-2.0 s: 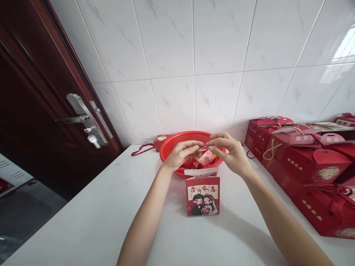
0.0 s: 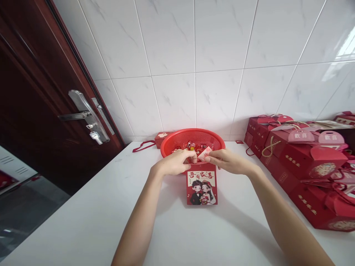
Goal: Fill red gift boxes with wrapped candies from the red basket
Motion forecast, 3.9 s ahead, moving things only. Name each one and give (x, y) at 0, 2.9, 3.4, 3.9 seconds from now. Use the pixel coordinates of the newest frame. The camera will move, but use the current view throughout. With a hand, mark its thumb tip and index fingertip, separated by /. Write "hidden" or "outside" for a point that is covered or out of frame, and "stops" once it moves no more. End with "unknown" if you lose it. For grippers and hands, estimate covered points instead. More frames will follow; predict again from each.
right hand: (205, 160)/(213, 167) (269, 192)/(265, 193) (258, 193)/(255, 198) (241, 190)/(236, 187)

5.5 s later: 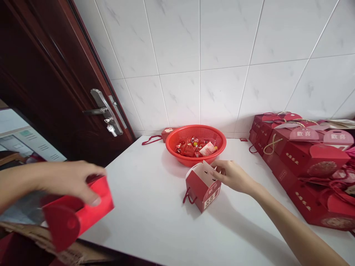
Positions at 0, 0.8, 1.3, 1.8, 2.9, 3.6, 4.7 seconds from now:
red gift box with round gold emblem: (79, 210) (149, 151) stops
cream snack packet with red edges: (208, 149) (208, 149) (208, 149) (208, 149) (215, 130) (213, 133) (212, 132)
red snack packet with white label: hidden hidden hidden hidden hidden (202, 131) (209, 135)
left hand: (115, 188)/(111, 183) (195, 186)/(200, 173) (183, 192)/(193, 171) (194, 151)/(196, 146) (202, 160)/(204, 154) (200, 134)/(200, 138) (198, 161)/(201, 157)
right hand: (210, 170)/(213, 176) (212, 186)/(210, 169) (211, 193)/(206, 170) (212, 146)/(211, 145) (214, 129)/(215, 129) (213, 129)/(212, 129) (206, 133)/(209, 131)

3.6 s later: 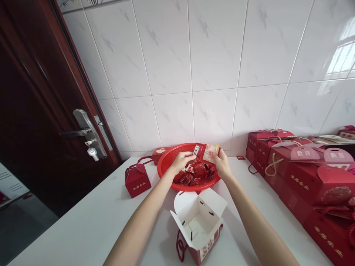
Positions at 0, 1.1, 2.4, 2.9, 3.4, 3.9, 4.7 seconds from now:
cream snack packet with red edges: (211, 154) (210, 154) (211, 157) (213, 170) (207, 186) (199, 217) (198, 231)
red snack packet with white label: (199, 152) (207, 158) (209, 161) (201, 174) (201, 209) (201, 209) hidden
red candy packet with black lettering: hidden hidden (190, 167) (187, 170) (185, 169) (174, 165) (180, 169)
left hand: (198, 156)/(197, 161) (196, 189)/(200, 183) (191, 174)/(190, 155) (193, 173)/(192, 165) (187, 170)/(187, 163) (180, 166)/(179, 161) (185, 172)/(185, 164)
right hand: (211, 150)/(210, 149) (204, 156)/(207, 153) (208, 159)/(206, 151) (199, 173)/(204, 163) (196, 170)/(217, 174) (203, 199)/(200, 196) (201, 207)/(195, 204)

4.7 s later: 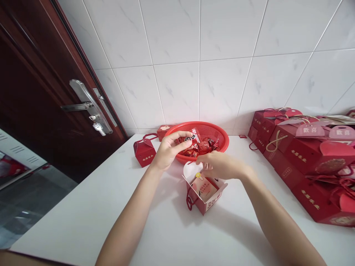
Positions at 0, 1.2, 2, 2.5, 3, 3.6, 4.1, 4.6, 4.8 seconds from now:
red gift box with red rope handles: (205, 191) (204, 190) (205, 196) (205, 197) (208, 195) (197, 191) (197, 192) (204, 191) (206, 180)
red candy packet with black lettering: (189, 138) (202, 191) hidden hidden hidden hidden hidden hidden hidden
left hand: (193, 142)/(192, 136) (191, 171)/(191, 163) (196, 186)/(199, 163) (199, 195)/(198, 183) (209, 199)/(204, 184) (185, 193)/(190, 174) (186, 193)/(191, 175) (187, 191)/(195, 176) (190, 161)/(193, 146)
right hand: (205, 173)/(199, 170) (210, 170)/(211, 170) (205, 197)/(211, 189) (210, 207)/(213, 192) (209, 184)/(209, 174) (206, 188)/(208, 182) (214, 187)/(214, 176) (219, 158)/(215, 154) (228, 145)/(223, 143)

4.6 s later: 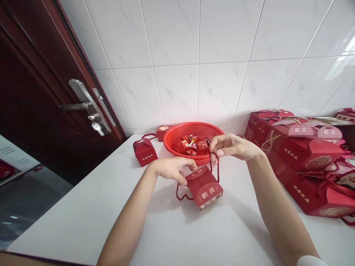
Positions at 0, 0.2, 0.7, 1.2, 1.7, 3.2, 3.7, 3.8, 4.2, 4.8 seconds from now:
red gift box with red rope handles: (204, 187) (206, 175) (218, 171) (217, 168) (228, 171) outside outside outside hidden hidden
red gift box with round gold emblem: (145, 152) (145, 152) (145, 152) (145, 152) (145, 152) (145, 152) (145, 152) (145, 152) (147, 153) (171, 169)
left hand: (187, 187)/(195, 174) (191, 157)/(193, 144) (214, 163)/(212, 136) (223, 167)/(208, 133) (220, 175)/(227, 157) (197, 145)/(192, 141) (178, 137)/(176, 132) (163, 132)/(163, 127) (144, 142)/(137, 138) (170, 142)/(171, 142)
right hand: (218, 155)/(213, 151) (226, 143)/(221, 141) (208, 151)/(214, 152) (213, 139)/(216, 148) (222, 152)/(224, 159) outside unknown

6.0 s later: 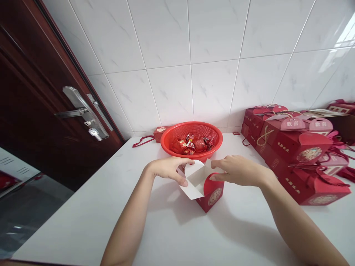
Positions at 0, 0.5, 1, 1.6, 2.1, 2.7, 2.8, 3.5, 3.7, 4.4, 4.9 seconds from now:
red gift box with round gold emblem: (204, 186) (210, 183) (216, 181) (218, 181) (207, 178) stops
red and white wrapped candy: hidden hidden hidden hidden hidden hidden hidden (195, 136) (199, 136) (206, 129) (205, 128)
left hand: (188, 186)/(197, 164) (197, 194)/(199, 169) (202, 191)/(203, 168) (202, 191)/(203, 169) unknown
right hand: (212, 176)/(220, 178) (212, 172)/(219, 166) (232, 181)/(221, 159) (237, 184)/(223, 161) (221, 180)/(213, 154) (227, 151)/(221, 143) (228, 152)/(221, 143) (209, 136)/(207, 136) (198, 136)/(199, 135) (206, 124)/(206, 130) (204, 132)/(206, 126)

